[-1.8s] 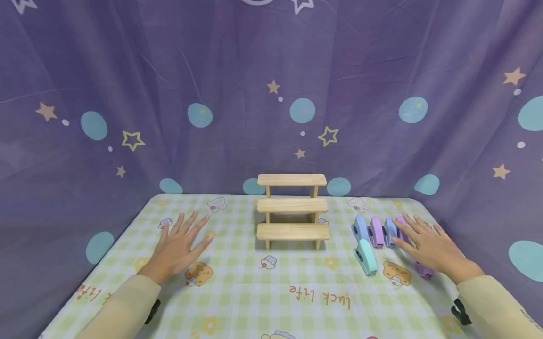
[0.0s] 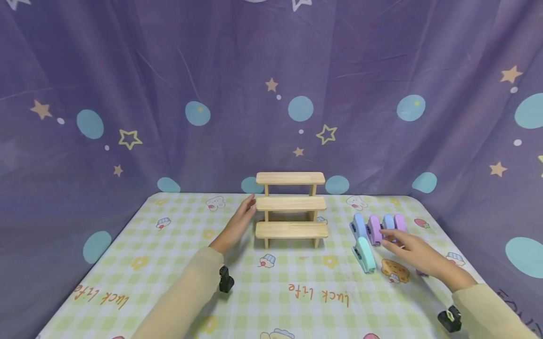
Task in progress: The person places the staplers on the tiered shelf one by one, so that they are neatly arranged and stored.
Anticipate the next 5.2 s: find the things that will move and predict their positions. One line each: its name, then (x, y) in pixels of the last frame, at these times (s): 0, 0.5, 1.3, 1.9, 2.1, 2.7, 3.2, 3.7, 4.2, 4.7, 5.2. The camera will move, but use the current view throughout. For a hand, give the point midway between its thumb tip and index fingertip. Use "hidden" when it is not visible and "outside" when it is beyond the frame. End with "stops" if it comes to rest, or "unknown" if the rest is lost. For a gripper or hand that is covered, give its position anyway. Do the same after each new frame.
mint green stapler: (365, 254) (365, 254) (364, 254) (364, 254) (364, 251) (351, 221) (326, 195) (298, 176) (288, 168) (283, 165) (279, 166)
right hand: (375, 236) (370, 242) (360, 255) (362, 260) (362, 256) (348, 227) (323, 202) (295, 182) (283, 174) (277, 173) (273, 173)

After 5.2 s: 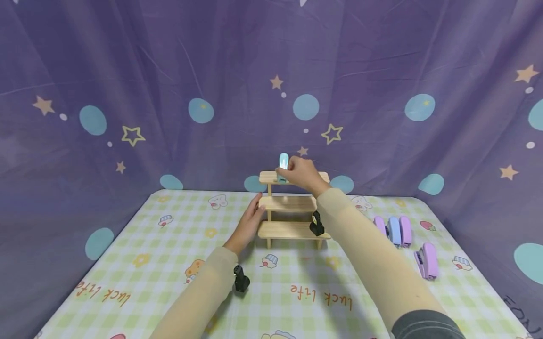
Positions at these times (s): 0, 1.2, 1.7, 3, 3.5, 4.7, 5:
right hand: (277, 172) (286, 171) (315, 182) (360, 224) (356, 230) (357, 231) (357, 219)

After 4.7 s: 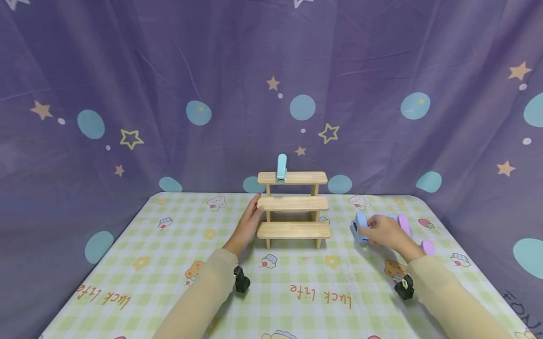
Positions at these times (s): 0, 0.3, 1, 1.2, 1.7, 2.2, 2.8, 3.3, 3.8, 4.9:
blue stapler: (360, 227) (360, 217) (346, 185) (337, 181) (316, 171) (310, 168) stops
right hand: (355, 230) (356, 218) (341, 187) (332, 183) (312, 174) (306, 173) (303, 171) (302, 171) (310, 171) (358, 207)

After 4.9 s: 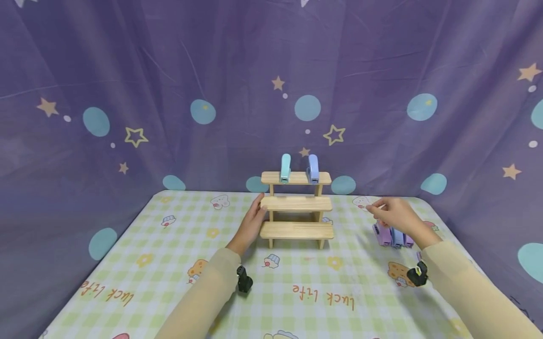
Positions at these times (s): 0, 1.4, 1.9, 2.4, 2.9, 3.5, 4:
purple stapler: (383, 233) (383, 230) (381, 231) (378, 232) (372, 223) (348, 207) (320, 199)
right hand: (362, 208) (379, 229) (375, 238) (375, 238) (368, 227) (344, 210) (316, 204)

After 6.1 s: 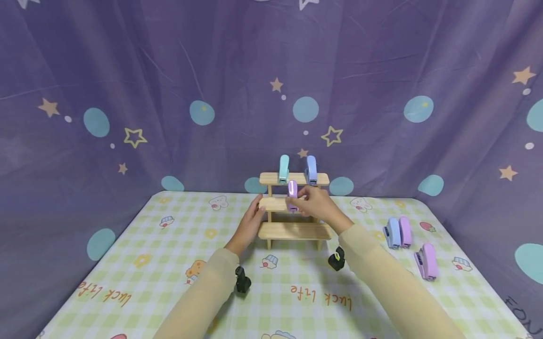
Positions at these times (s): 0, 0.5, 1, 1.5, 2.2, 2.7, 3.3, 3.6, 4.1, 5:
blue stapler: (393, 233) (393, 233) (393, 233) (393, 233) (393, 233) (395, 232) (390, 231) (388, 230) (385, 230) (352, 209)
right hand: (286, 200) (299, 203) (329, 209) (364, 216) (388, 227) (391, 230) (384, 238) (384, 237) (381, 236) (348, 211)

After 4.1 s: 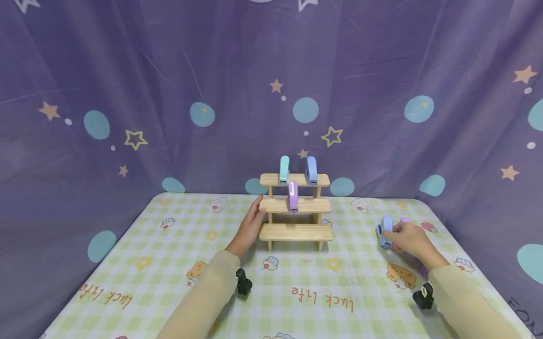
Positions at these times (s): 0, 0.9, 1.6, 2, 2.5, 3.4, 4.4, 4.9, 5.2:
blue stapler: (385, 232) (353, 210) (317, 203) (309, 202) (305, 199) stops
right hand: (382, 237) (349, 212) (313, 205) (305, 205) (300, 203) (297, 199) (315, 203) (347, 209) (370, 212)

